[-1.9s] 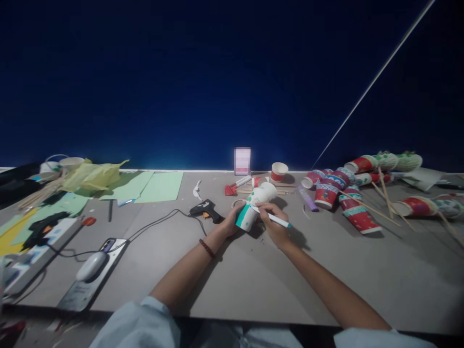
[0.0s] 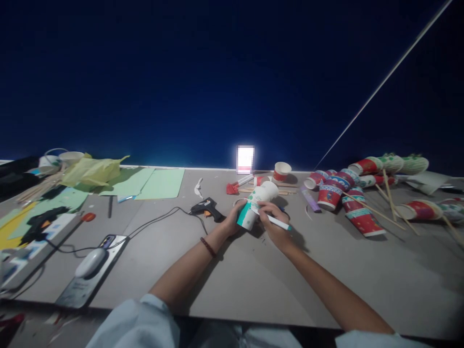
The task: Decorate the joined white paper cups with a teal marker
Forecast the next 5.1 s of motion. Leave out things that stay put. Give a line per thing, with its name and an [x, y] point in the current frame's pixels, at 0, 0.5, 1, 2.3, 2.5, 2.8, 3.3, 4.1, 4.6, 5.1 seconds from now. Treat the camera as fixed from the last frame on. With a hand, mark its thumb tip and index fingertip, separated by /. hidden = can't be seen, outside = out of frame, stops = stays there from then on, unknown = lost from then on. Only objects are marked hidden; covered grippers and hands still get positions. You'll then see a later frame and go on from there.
white marker with teal end: [274, 219] [274, 220] [275, 218] [274, 221] [272, 221] [271, 224] [270, 224] [269, 223] [265, 225] [264, 227]
right hand: [260, 211]/[259, 215] [260, 211]/[258, 215] [262, 210]/[260, 211] [261, 211]/[258, 216] [259, 212]/[258, 218] [258, 213]/[256, 219] [257, 214]/[256, 219] [257, 216]/[254, 222] [253, 220]/[252, 226] [252, 222]/[252, 229]

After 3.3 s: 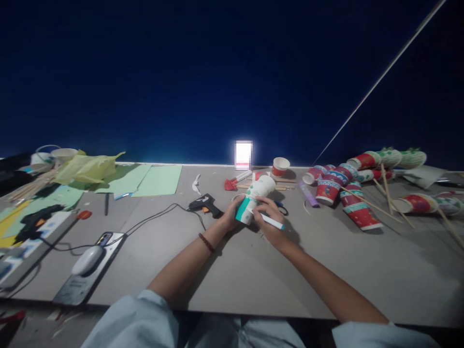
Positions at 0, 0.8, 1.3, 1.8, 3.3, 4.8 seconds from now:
right hand: [255, 210]/[253, 215] [254, 212]/[252, 217] [251, 215]/[249, 222] [250, 217]/[249, 225] [255, 211]/[254, 213] [254, 211]/[252, 215]

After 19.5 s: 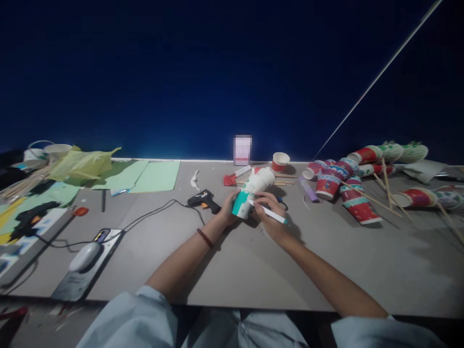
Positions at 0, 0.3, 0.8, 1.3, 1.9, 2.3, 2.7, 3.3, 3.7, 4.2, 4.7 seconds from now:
right hand: [256, 203]/[253, 206] [254, 205]/[252, 209] [253, 206]/[251, 208] [253, 206]/[251, 210] [254, 206]/[251, 209] [252, 208]/[249, 213] [252, 208]/[250, 212] [253, 207]/[250, 209] [252, 207]/[249, 210] [252, 207]/[250, 210] [251, 209]/[249, 215]

